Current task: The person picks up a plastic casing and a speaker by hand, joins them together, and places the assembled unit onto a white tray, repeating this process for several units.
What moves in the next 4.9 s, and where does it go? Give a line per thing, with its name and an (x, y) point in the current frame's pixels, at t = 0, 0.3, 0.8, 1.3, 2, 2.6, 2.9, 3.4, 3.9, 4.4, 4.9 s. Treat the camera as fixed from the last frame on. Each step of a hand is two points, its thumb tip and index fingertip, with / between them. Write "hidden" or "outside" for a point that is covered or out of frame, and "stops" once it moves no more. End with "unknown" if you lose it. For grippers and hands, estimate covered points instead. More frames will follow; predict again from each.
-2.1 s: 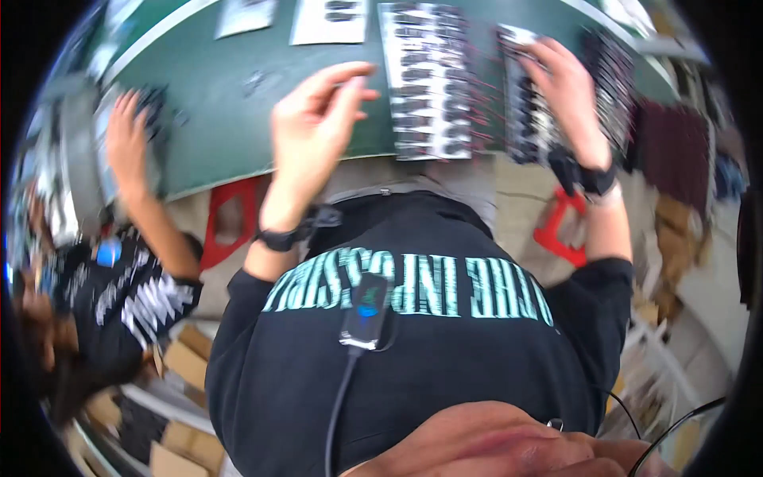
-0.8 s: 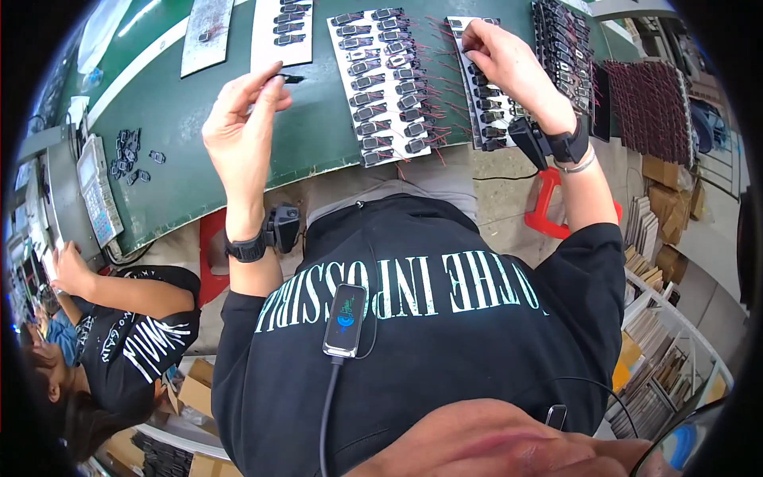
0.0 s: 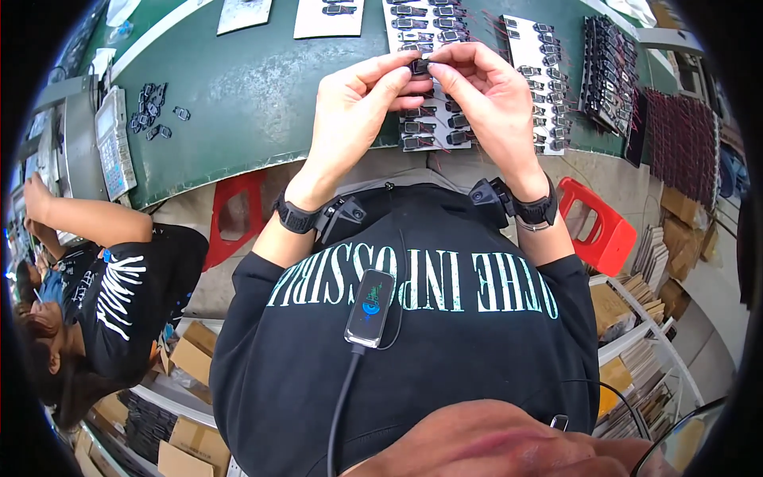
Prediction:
black plastic casing: (418, 67) (420, 77) (424, 87) (422, 82) (420, 68) (431, 77) (438, 77) (522, 54) (523, 55) hidden hidden
small black speaker: (423, 67) (424, 77) (426, 87) (424, 82) (422, 68) (433, 77) (440, 77) (524, 55) (525, 56) hidden hidden
pile of black plastic casings: (150, 110) (150, 110) (150, 110) (150, 110) (150, 110) (150, 110) (150, 110) (150, 110) (150, 110) (150, 110) (190, 94)
left hand: (405, 70)/(416, 54) (407, 80)/(419, 64) (410, 88)/(423, 71) (411, 83)/(425, 68) (410, 75)/(414, 61) (420, 83)/(417, 45) (435, 81)/(427, 39) (407, 76)/(408, 45) (397, 83)/(403, 65) (256, 80)/(243, 67) (219, 93)/(192, 76)
right hand: (437, 70)/(432, 57) (440, 80)/(435, 68) (439, 88)/(436, 79) (433, 82)/(434, 71) (433, 69)/(425, 54) (448, 71)/(435, 56) (459, 70)/(456, 52) (528, 52)/(528, 43) (534, 55)/(534, 45) (546, 55)/(546, 45) (542, 66)/(542, 56)

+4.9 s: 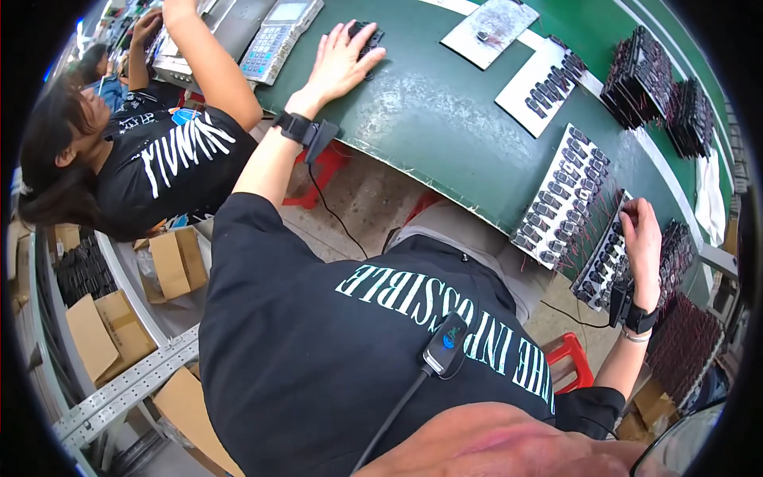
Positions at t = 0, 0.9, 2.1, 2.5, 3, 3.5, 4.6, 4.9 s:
pile of black plastic casings: (364, 38) (471, 94) (464, 93) stops
black plastic casing: hidden hidden (491, 136) (587, 170) (584, 179) (582, 189) (593, 205) (583, 214)
small black speaker: hidden hidden (631, 208) (605, 184) (587, 181) (584, 191) (594, 206) (584, 216)
left hand: (382, 56)/(369, 25) (480, 90)/(473, 80) (487, 144)/(494, 129) (577, 171)/(585, 153) (577, 183)/(586, 167) (571, 190)/(584, 177) (586, 208)/(599, 191) (580, 213)/(592, 196)
right hand: (626, 214)/(631, 207) (630, 215)/(635, 209) (638, 213)/(633, 203) (614, 195)/(613, 182) (593, 190)/(594, 182) (590, 197)/(590, 187) (593, 213)/(594, 203) (589, 224)/(592, 212)

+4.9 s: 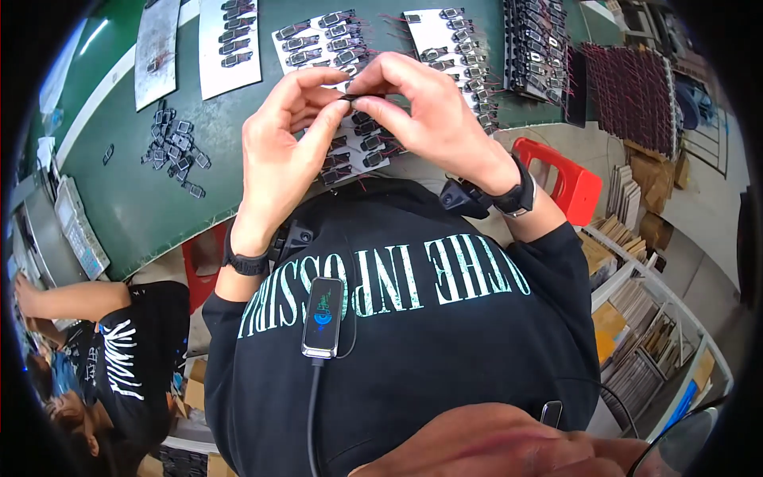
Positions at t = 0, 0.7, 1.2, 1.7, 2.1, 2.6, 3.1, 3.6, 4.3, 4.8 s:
black plastic casing: (349, 98) (365, 88) (382, 74) (430, 35) (416, 17) hidden hidden hidden hidden hidden
small black speaker: (352, 98) (368, 88) (385, 74) (432, 35) (419, 16) hidden hidden hidden hidden hidden
black plastic casing: hidden hidden hidden hidden hidden (183, 163) (272, 165) (355, 109) (338, 59) (346, 40)
small black speaker: hidden hidden hidden hidden hidden hidden hidden (483, 94) (350, 37) (373, 37)
left hand: (342, 103)/(338, 74) (350, 91)/(346, 66) (356, 94)/(358, 65) (330, 98)/(333, 68) (212, 103)/(211, 78) (203, 171)/(198, 167) (275, 170)/(264, 170) (335, 123)/(337, 95) (336, 76)/(338, 44) (336, 56)/(339, 29)
right hand: (367, 97)/(360, 83) (384, 81)/(367, 77) (400, 71)/(399, 53) (436, 32)/(435, 23) (427, 20)/(423, 10) (430, 17)/(427, 8) (472, 72)/(470, 59) (496, 95)/(483, 86) (378, 45)/(364, 37) (400, 35)/(381, 25)

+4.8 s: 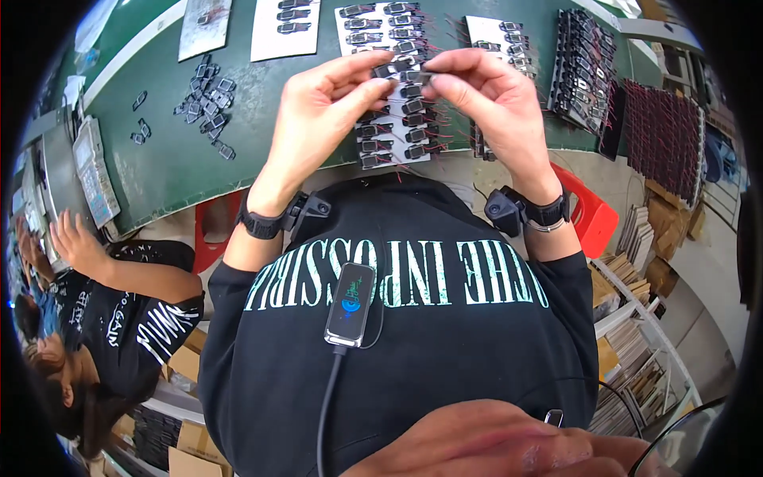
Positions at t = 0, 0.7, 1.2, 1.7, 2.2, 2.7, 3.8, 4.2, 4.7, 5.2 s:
black plastic casing: (390, 69) (377, 97) (376, 105) (386, 117) (474, 86) (497, 83) hidden hidden hidden hidden
small black speaker: (416, 78) (380, 96) (379, 105) (388, 117) (476, 87) (500, 83) hidden hidden hidden hidden
white tray of assembled units: (503, 81) (503, 81) (503, 81) (503, 81) (503, 81) (503, 81) (503, 81) (503, 81) (503, 81) (494, 115)
left hand: (379, 83)/(386, 55) (372, 109)/(379, 80) (371, 118)/(379, 89) (381, 123)/(392, 88) (426, 130)/(429, 77) (373, 129)/(376, 99) (254, 143)/(253, 123) (383, 124)/(396, 101) (483, 56)/(496, 42) (496, 59)/(498, 39)
right hand: (439, 82)/(424, 66) (397, 101)/(390, 82) (393, 105)/(391, 94) (396, 116)/(392, 108) (488, 99)/(484, 79) (502, 83)/(503, 74) (478, 166)/(476, 152) (493, 201)/(481, 196) (510, 186)/(500, 183) (506, 184)/(497, 183)

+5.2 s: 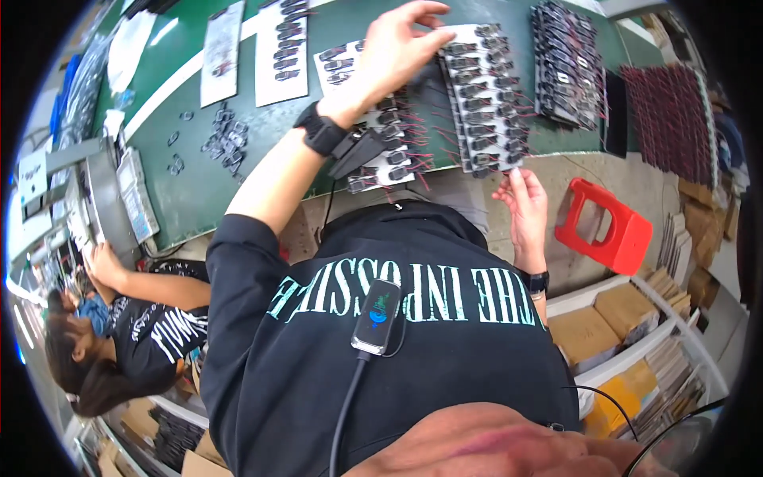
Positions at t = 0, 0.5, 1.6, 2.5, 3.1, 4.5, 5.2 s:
white tray of assembled units: (484, 99) (403, 109) (368, 112) (361, 110) stops
black plastic casing: hidden hidden hidden (234, 151) (333, 83) (349, 121) (321, 48)
small black speaker: hidden hidden hidden hidden (345, 92) (353, 120) (325, 47)
left hand: (448, 32)/(448, 15) (326, 24)/(338, 12) (314, 51)/(313, 38) (243, 154)/(235, 143) (326, 89)/(331, 71) (339, 113)/(346, 110) (308, 45)/(309, 43)
right hand: (516, 172)/(507, 174) (540, 183)/(530, 181) (494, 40)/(494, 32) (504, 20)/(499, 11) (359, 102)/(354, 85) (362, 118)/(354, 97) (510, 54)/(510, 44)

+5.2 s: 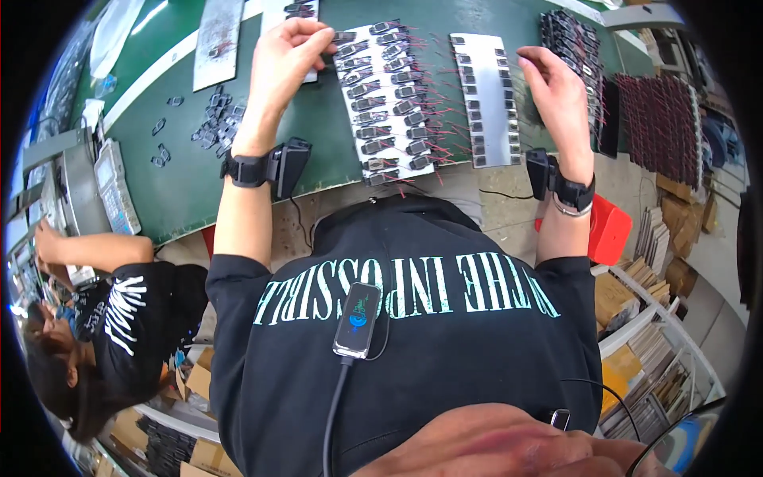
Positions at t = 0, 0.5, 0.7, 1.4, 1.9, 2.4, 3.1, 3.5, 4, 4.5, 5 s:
black plastic casing: hidden hidden hidden hidden (296, 86) (384, 94) (394, 104) (397, 105) (399, 101) (411, 100) (399, 99)
small black speaker: hidden hidden hidden (498, 66) (419, 91) (390, 94) (396, 104) (400, 105) (401, 101) (413, 100) (401, 99)
left hand: (327, 33)/(324, 32) (315, 37)/(307, 33) (273, 60)/(270, 60) (218, 103)/(211, 103) (290, 97)/(289, 87) (377, 104)/(384, 85) (383, 111)/(389, 91) (386, 111)/(393, 95) (388, 105)/(392, 96) (398, 103)/(401, 99) (385, 97)/(392, 96)
right hand: (522, 61)/(520, 51) (494, 52)/(494, 44) (494, 51)/(497, 44) (509, 71)/(499, 53) (436, 99)/(426, 84) (404, 99)/(396, 83) (408, 103)/(403, 94) (410, 108)/(403, 92) (416, 104)/(414, 93) (425, 107)/(425, 97) (413, 101)/(414, 93)

